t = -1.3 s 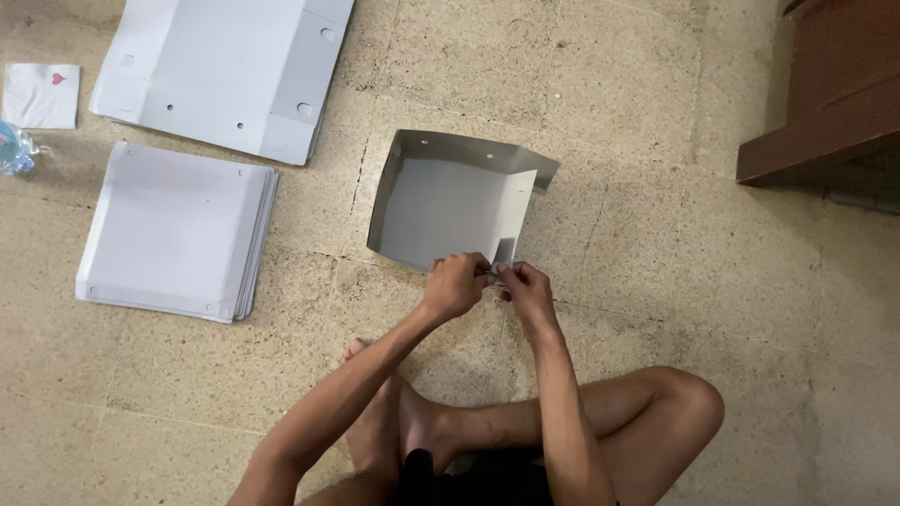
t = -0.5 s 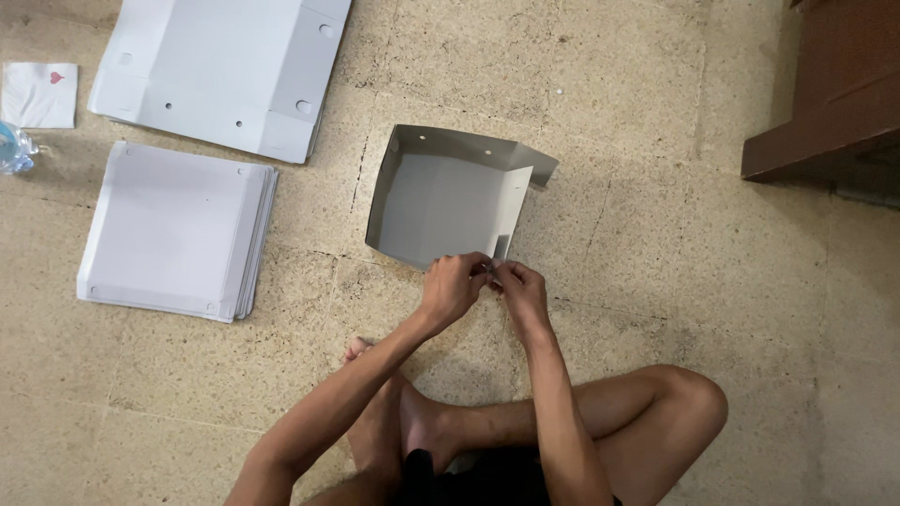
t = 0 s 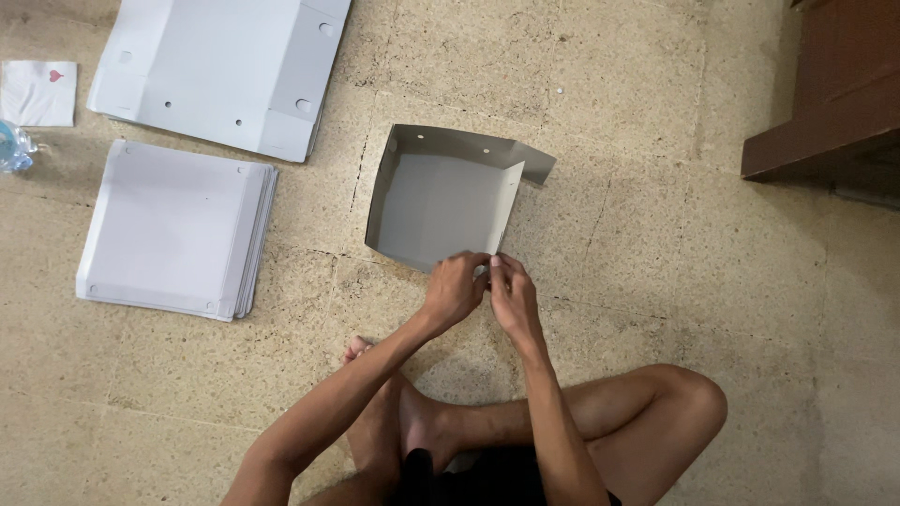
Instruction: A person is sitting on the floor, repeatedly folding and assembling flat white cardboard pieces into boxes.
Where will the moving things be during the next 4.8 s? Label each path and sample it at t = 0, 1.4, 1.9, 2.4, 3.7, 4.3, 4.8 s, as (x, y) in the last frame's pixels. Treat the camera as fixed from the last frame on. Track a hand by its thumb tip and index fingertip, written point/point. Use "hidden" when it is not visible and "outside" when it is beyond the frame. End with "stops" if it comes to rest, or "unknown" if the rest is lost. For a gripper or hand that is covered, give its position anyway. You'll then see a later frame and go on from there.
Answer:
deep white cardboard box with gray interior: (444, 197) (444, 247) (431, 254) (425, 267) (417, 265) (414, 259) (412, 258)
left hand: (486, 274)/(491, 264) (503, 181)/(515, 181) (480, 179)/(494, 187) (486, 232)/(476, 226) (482, 244)/(485, 239) stops
right hand: (494, 256)/(491, 261) (518, 226)/(516, 223) (503, 231)/(497, 240) (502, 232)/(498, 243) (489, 236)/(491, 248) stops

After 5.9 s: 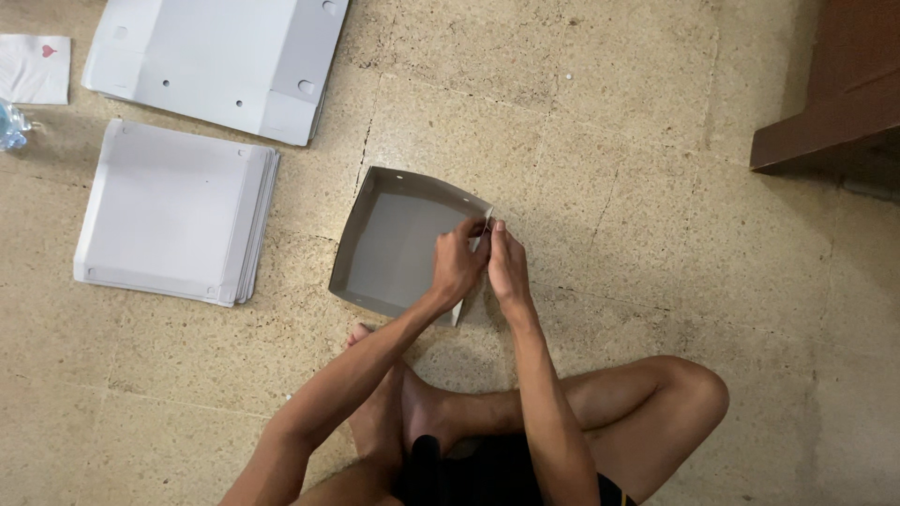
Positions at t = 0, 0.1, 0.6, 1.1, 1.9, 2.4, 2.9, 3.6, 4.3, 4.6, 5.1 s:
deep white cardboard box with gray interior: (409, 246) (407, 239) (442, 206) stops
left hand: (492, 234)/(490, 222) (490, 234)/(492, 229) (482, 275)/(490, 255) (412, 265)/(377, 214) (406, 264)/(393, 219) (383, 249)/(376, 210) (405, 162)/(410, 127) (402, 156)/(403, 140) (400, 156)/(404, 138) (374, 145)/(371, 123) (399, 271)/(379, 227)
right hand: (498, 215)/(482, 214) (503, 219)/(489, 219) (503, 245)/(508, 232) (481, 275)/(511, 245) (483, 273)/(501, 247) (477, 279)/(510, 242) (495, 170)/(511, 130) (488, 168)/(498, 149) (490, 168)/(501, 145) (520, 172)/(533, 149) (484, 298)/(510, 259)

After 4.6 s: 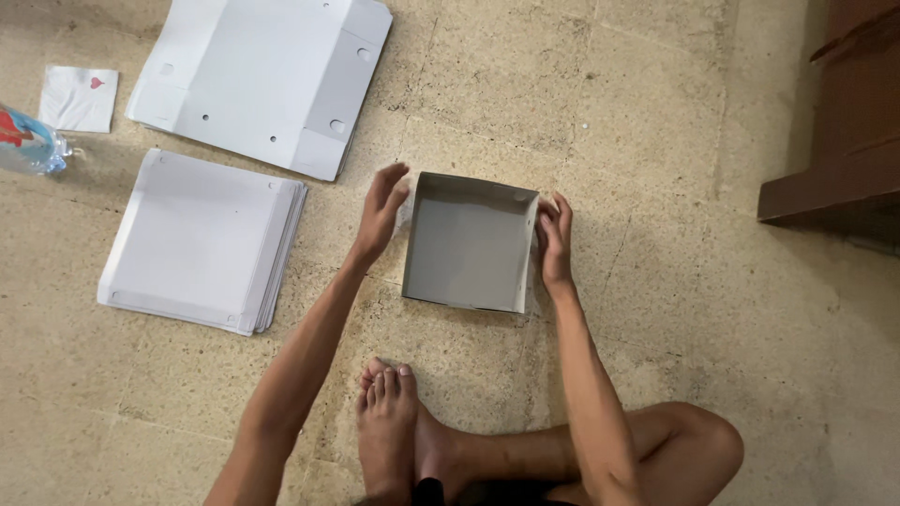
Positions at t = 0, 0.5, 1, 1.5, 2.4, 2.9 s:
deep white cardboard box with gray interior: (471, 242) (473, 248) (488, 249) stops
left hand: (409, 185)/(405, 164) (425, 307)/(408, 262) (420, 305)/(410, 264) (292, 217)/(267, 178) (281, 206)/(284, 184) (276, 195)/(259, 170)
right hand: (544, 214)/(556, 193) (504, 335)/(530, 297) (522, 327)/(539, 300) (385, 422)/(374, 369) (397, 387)/(386, 368) (393, 386)/(379, 374)

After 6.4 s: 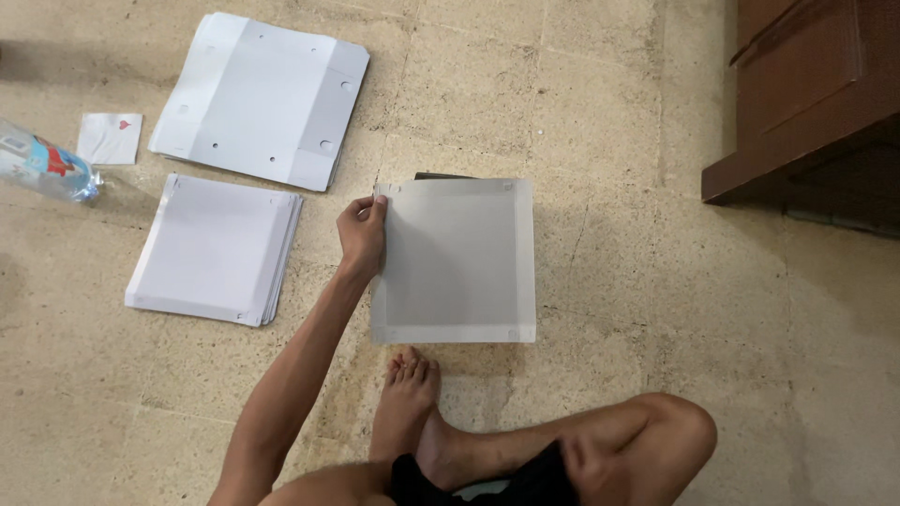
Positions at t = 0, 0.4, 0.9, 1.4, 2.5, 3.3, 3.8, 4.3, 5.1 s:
deep white cardboard box with gray interior: (459, 208) (459, 208) (459, 208) (459, 208) (459, 208) (459, 208) (459, 208) (453, 192) (460, 184)
white and gray cardboard lid sheet: (454, 261) (445, 252) (457, 231) (488, 222) (481, 267) (475, 281) (499, 302) (466, 305) (456, 313)
left hand: (381, 199)/(380, 205) (378, 184)/(381, 192) (396, 159)/(394, 162) (431, 148)/(429, 155) (438, 212)/(442, 223) (426, 259)/(423, 273) (424, 259)/(392, 268) (407, 225)/(392, 241) (454, 221)/(444, 235)

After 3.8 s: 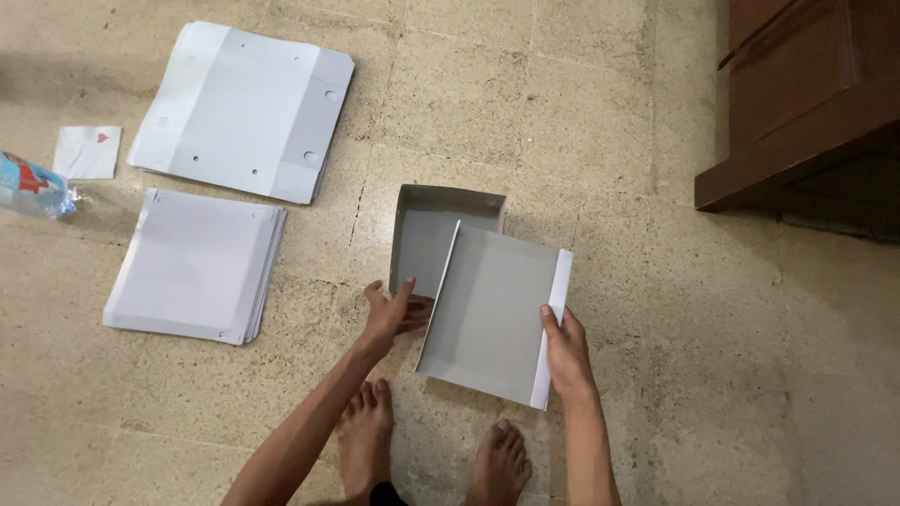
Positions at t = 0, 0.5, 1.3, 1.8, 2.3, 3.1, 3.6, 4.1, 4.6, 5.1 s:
deep white cardboard box with gray interior: (443, 236) (448, 202) (454, 194) (474, 162) stops
white and gray cardboard lid sheet: (496, 315) (462, 320) (452, 326) (446, 289) (436, 278) (428, 275) (426, 271) (421, 269) (416, 268) (412, 272)
left hand: (417, 274)/(385, 282) (399, 238)/(385, 252) (448, 233)/(439, 246) (491, 335)/(485, 313) (483, 344)/(476, 346) (472, 341)/(471, 337) (471, 337)/(471, 328) (463, 335)/(464, 326) (457, 334)/(459, 328) (458, 332)/(458, 330)
right hand: (546, 307)/(541, 303) (517, 301)/(510, 302) (524, 321)/(524, 318) (503, 327)/(502, 332) (491, 329)/(495, 337) (475, 331)/(472, 333) (475, 328)/(472, 329) (469, 325)/(468, 322) (456, 321)/(455, 319) (458, 322)/(456, 322)

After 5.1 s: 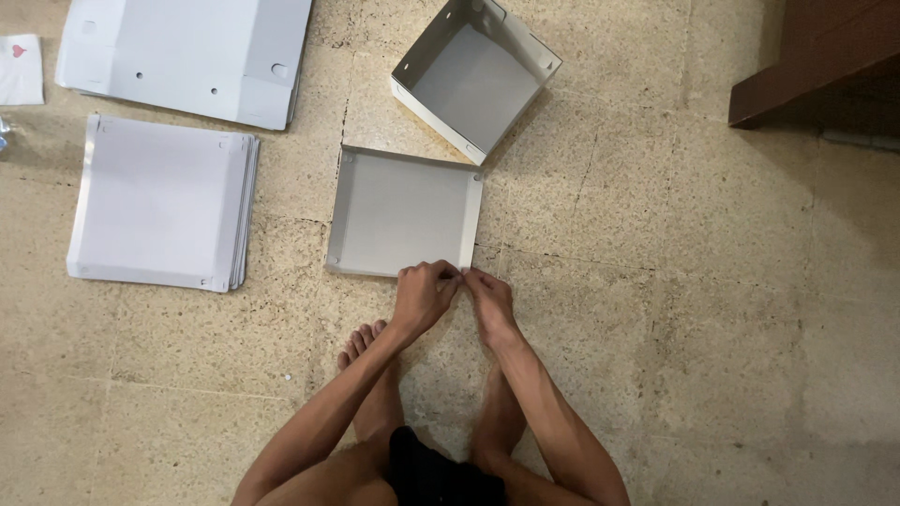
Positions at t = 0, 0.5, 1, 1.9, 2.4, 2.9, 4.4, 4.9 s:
white and gray cardboard lid sheet: (405, 214) (403, 215) (400, 217) (400, 221) (407, 232) (409, 252) (404, 264) (405, 262)
left hand: (458, 279)/(458, 277) (452, 279)/(455, 272) (445, 277)/(449, 274) (440, 271)/(446, 268) (450, 275)/(452, 272) (472, 188)/(481, 186) (471, 218)/(472, 212) (472, 220)/(470, 217)
right hand: (458, 268)/(456, 267) (455, 272)/(453, 270) (455, 280)/(451, 276) (448, 279)/(456, 298) (457, 290)/(465, 308) (466, 283)/(481, 295) (472, 217)/(470, 215) (468, 217)/(468, 217)

